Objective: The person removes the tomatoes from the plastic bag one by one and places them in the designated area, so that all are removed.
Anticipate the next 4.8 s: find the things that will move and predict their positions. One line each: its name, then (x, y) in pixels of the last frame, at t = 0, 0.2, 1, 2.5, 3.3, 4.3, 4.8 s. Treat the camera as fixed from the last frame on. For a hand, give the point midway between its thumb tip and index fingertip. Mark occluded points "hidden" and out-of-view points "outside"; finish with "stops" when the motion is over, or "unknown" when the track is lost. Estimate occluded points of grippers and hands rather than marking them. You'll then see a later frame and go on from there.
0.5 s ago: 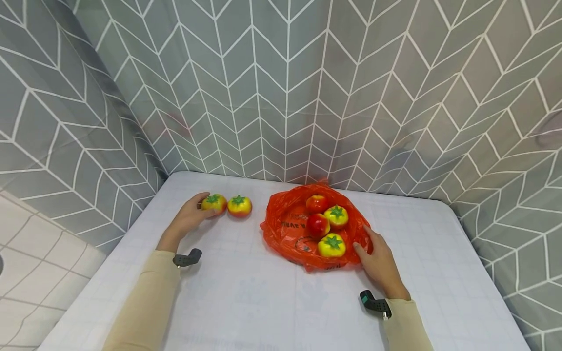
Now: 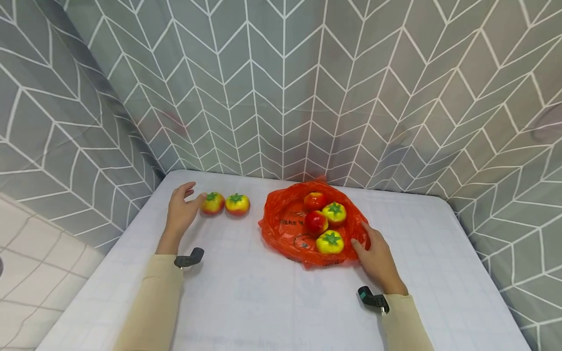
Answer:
left hand: (195, 189) (198, 188) (237, 196) (272, 221) (295, 218) (307, 217) (313, 220)

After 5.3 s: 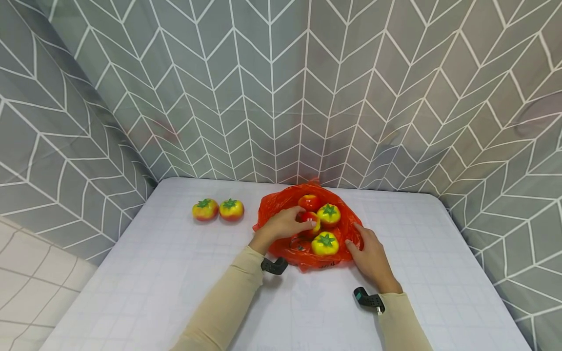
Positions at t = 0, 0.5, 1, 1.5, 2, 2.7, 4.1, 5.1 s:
yellow-red tomato with green stem: (309, 223) (309, 224) (308, 224) (309, 224) (308, 221) (306, 221) (294, 219) (277, 225)
left hand: (309, 220) (309, 222) (308, 222) (309, 221) (308, 218) (306, 219) (291, 215) (274, 224)

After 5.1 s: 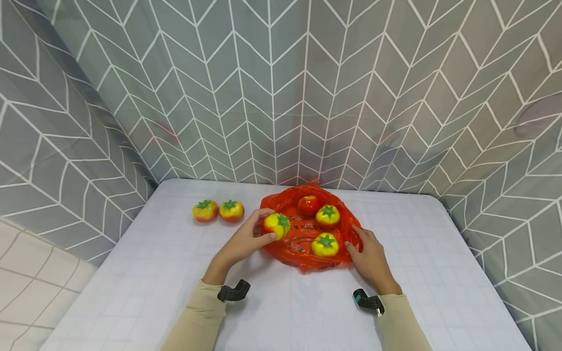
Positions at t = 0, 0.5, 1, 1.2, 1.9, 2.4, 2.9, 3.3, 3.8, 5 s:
yellow-red tomato with green stem: (277, 226) (268, 227) (256, 226) (249, 224) (233, 226) (228, 230) stops
left hand: (274, 225) (264, 225) (252, 222) (244, 219) (227, 221) (222, 224) stops

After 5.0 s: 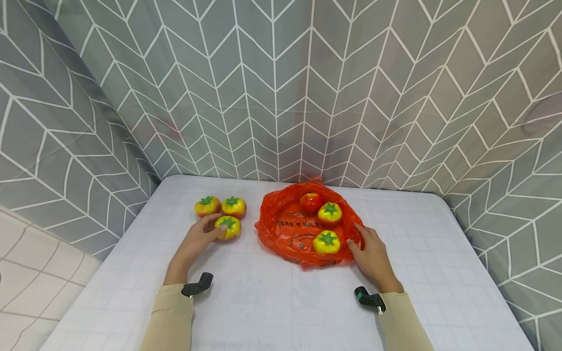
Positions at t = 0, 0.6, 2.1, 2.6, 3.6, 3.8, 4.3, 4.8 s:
left hand: (220, 222) (221, 224) (242, 206) (276, 206) (309, 231) (314, 231) (322, 239) (326, 238)

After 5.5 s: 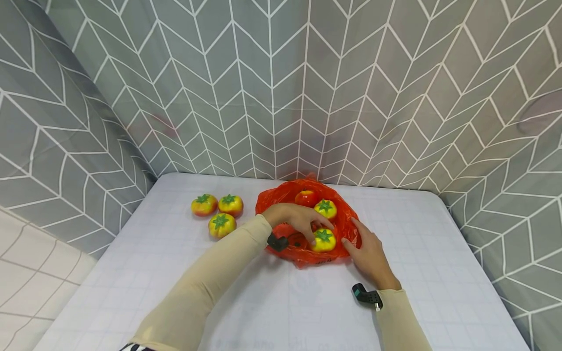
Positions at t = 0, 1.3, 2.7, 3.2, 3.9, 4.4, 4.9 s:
yellow-red tomato with green stem: (323, 240) (319, 231) (309, 221) (299, 221) (288, 229) (276, 227) (266, 223)
left hand: (324, 241) (321, 232) (309, 220) (300, 220) (289, 230) (277, 228) (266, 222)

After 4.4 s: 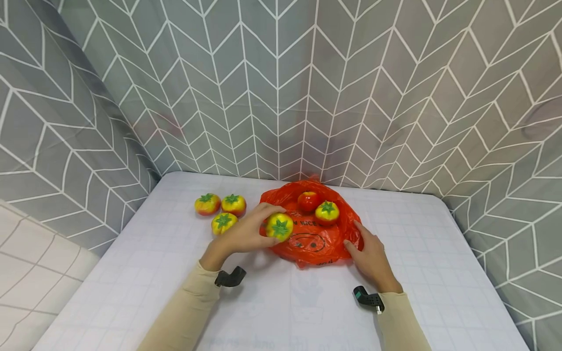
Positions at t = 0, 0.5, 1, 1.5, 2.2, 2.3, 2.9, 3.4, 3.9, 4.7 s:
yellow-red tomato with green stem: (279, 227) (269, 223) (252, 216) (226, 206) (203, 207) (201, 208) (190, 215) (191, 222) stops
left hand: (281, 228) (269, 222) (251, 215) (223, 204) (196, 206) (194, 206) (182, 214) (183, 219) (184, 222) (187, 223)

